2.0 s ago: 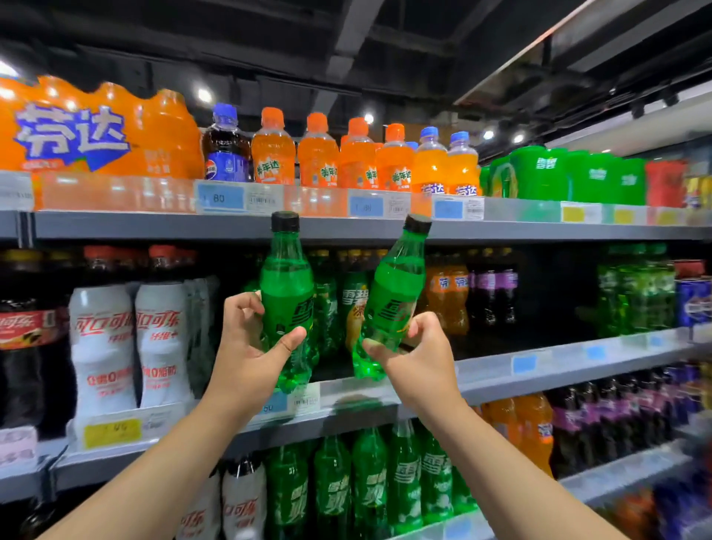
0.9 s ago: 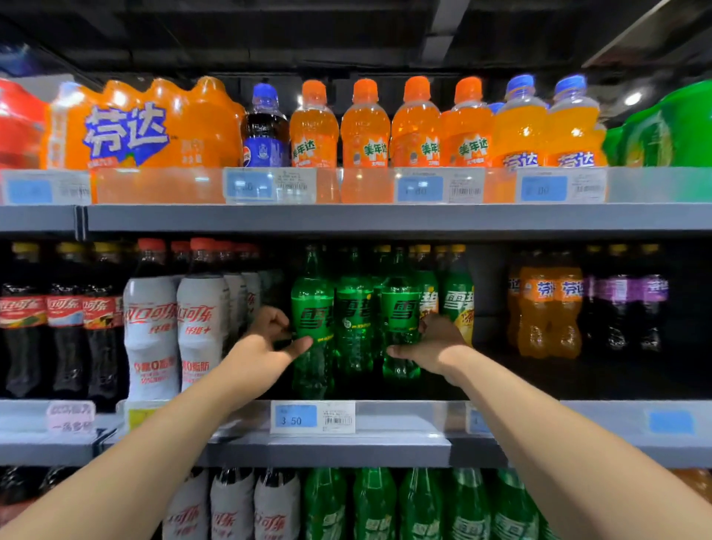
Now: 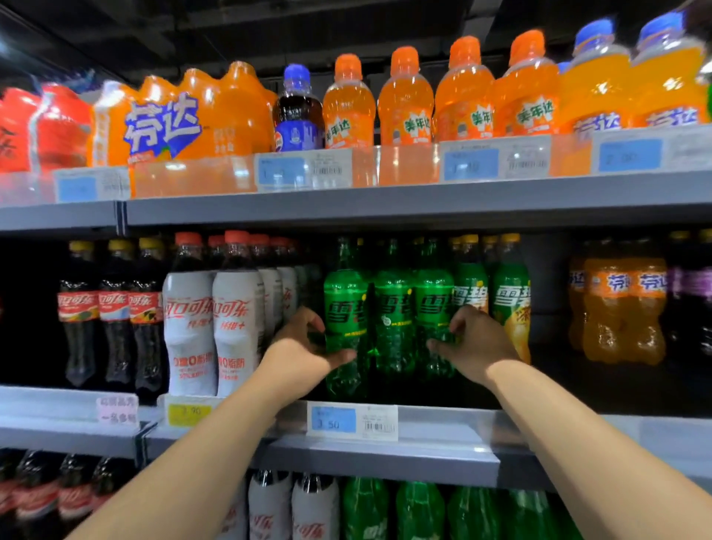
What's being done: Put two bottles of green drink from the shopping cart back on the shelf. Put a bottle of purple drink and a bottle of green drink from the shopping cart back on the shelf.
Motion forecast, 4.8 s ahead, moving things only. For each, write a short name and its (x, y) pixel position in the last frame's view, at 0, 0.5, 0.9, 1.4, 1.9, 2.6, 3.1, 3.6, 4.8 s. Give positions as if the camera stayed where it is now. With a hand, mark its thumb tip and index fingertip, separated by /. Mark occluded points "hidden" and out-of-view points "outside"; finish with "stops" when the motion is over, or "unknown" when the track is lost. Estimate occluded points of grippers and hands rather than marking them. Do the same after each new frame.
left hand: (353, 354)/(321, 331) (347, 337)/(321, 307) (268, 397)/(267, 326) outside unknown
right hand: (427, 336)/(452, 332) (431, 307)/(442, 302) (344, 380)/(351, 325) unknown

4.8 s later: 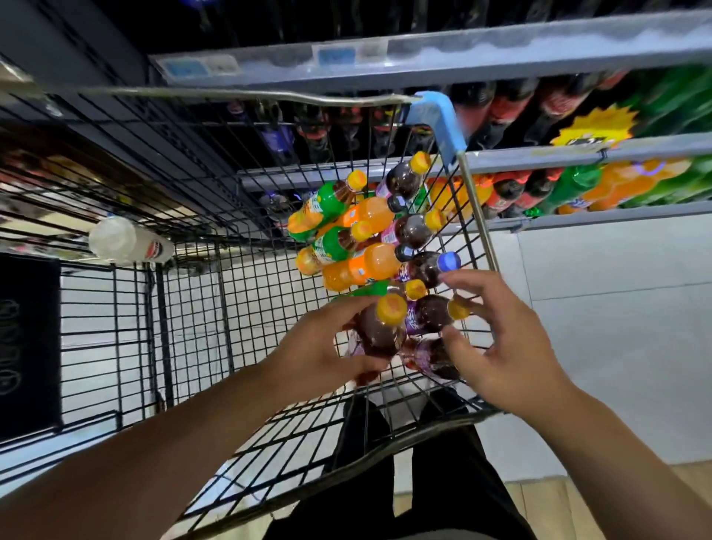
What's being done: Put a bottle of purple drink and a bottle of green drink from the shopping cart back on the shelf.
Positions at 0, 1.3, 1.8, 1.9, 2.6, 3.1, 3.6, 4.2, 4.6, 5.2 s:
purple grape Fanta bottle: (375, 336) (424, 290) (430, 293) (447, 281) outside hidden hidden hidden hidden hidden
green and yellow Sprite tea bottle: (332, 247) (334, 244) (335, 249) (329, 244) outside hidden hidden hidden hidden hidden
left hand: (388, 362)/(383, 297) (334, 276)/(319, 227) (339, 264)/(333, 232) (341, 261)/(331, 225) unknown
right hand: (437, 330)/(436, 280) (379, 333)/(435, 300) (382, 348)/(437, 296) (395, 339)/(453, 289) unknown

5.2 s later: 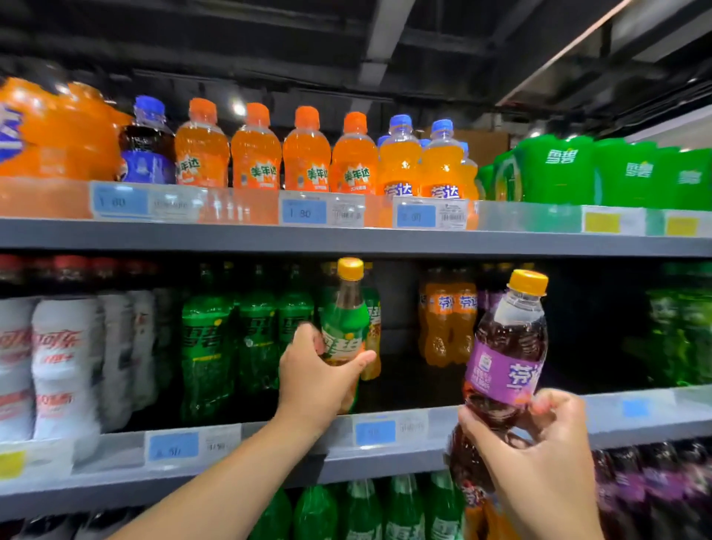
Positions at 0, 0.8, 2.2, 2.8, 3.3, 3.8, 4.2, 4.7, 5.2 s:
purple grape Fanta bottle: (501, 384) (559, 337) (543, 326) (538, 322) (553, 317) (550, 311) (545, 311) (549, 309) (560, 311)
green and yellow Sprite tea bottle: (344, 334) (331, 333) (324, 328) (338, 328) stops
left hand: (369, 352)/(329, 346) (359, 327)/(321, 321) (355, 348)/(333, 344) (374, 330)/(362, 338) (520, 337)/(512, 316) (515, 331)/(506, 310) (511, 328)/(504, 314) (516, 337)/(512, 317) (522, 339)/(526, 318)
right hand: (452, 414)/(522, 408) (506, 366)/(545, 350) (503, 347)/(517, 324) (508, 349)/(521, 332) (511, 350)/(529, 335) (523, 345)/(535, 333) (524, 332)/(528, 321) (526, 333)/(533, 318) (533, 336)/(538, 316)

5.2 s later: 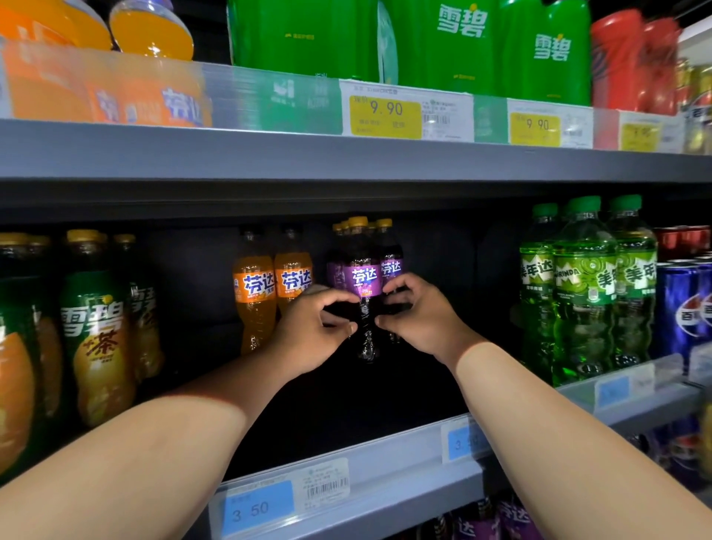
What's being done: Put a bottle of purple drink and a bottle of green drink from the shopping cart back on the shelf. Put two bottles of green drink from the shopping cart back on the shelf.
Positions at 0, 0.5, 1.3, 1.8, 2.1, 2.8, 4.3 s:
left hand: (355, 329)/(361, 298) (335, 313)/(336, 284) (290, 374)/(288, 331) (212, 386)/(195, 332) (175, 396)/(170, 352) unknown
right hand: (373, 322)/(381, 292) (377, 315)/(383, 288) (314, 325)/(314, 289) (252, 382)/(267, 330) (241, 398)/(247, 346) unknown

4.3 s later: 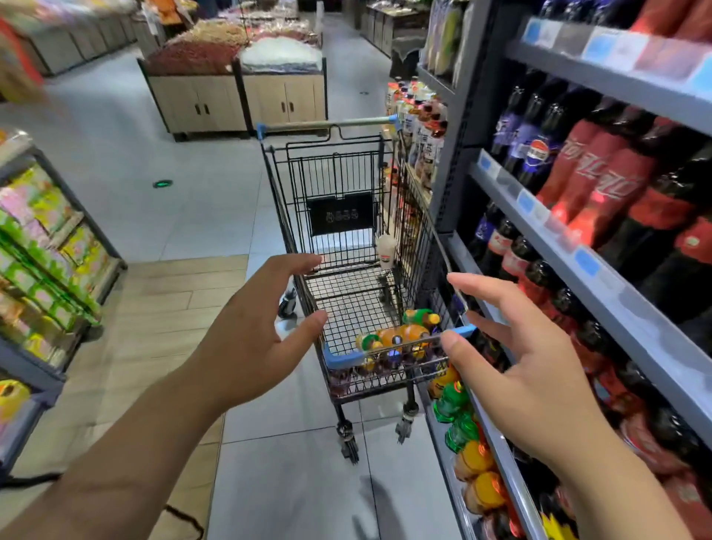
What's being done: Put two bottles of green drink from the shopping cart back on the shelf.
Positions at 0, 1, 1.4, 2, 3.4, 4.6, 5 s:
green and yellow Sprite tea bottle: (421, 317) (421, 317) (421, 317) (421, 317) (401, 300) (379, 323) (369, 333)
left hand: (327, 308)/(321, 260) (290, 182)/(291, 156) (329, 170)/(334, 146) (384, 210)/(399, 198) (410, 294)/(416, 293) (385, 312)/(388, 315) (356, 348)/(378, 342)
right hand: (455, 332)/(449, 280) (333, 206)/(348, 188) (365, 185)/(378, 168) (369, 223)/(390, 217) (369, 308)/(385, 304) (363, 302)/(378, 305) (355, 308)/(374, 318)

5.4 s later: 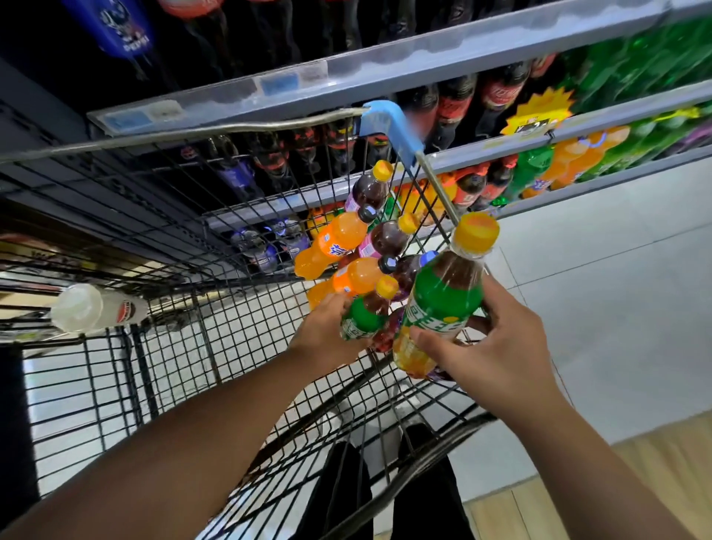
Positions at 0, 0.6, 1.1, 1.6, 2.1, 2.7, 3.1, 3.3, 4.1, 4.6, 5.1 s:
green and yellow Sprite tea bottle: (443, 298) (480, 283) hidden hidden hidden hidden hidden hidden hidden hidden hidden
green and yellow Sprite tea bottle: (364, 315) (319, 263) hidden hidden hidden hidden hidden hidden hidden hidden hidden
left hand: (373, 340)/(358, 307) (340, 284)/(309, 227) unknown
right hand: (409, 334)/(436, 269) (444, 308)/(538, 263) unknown

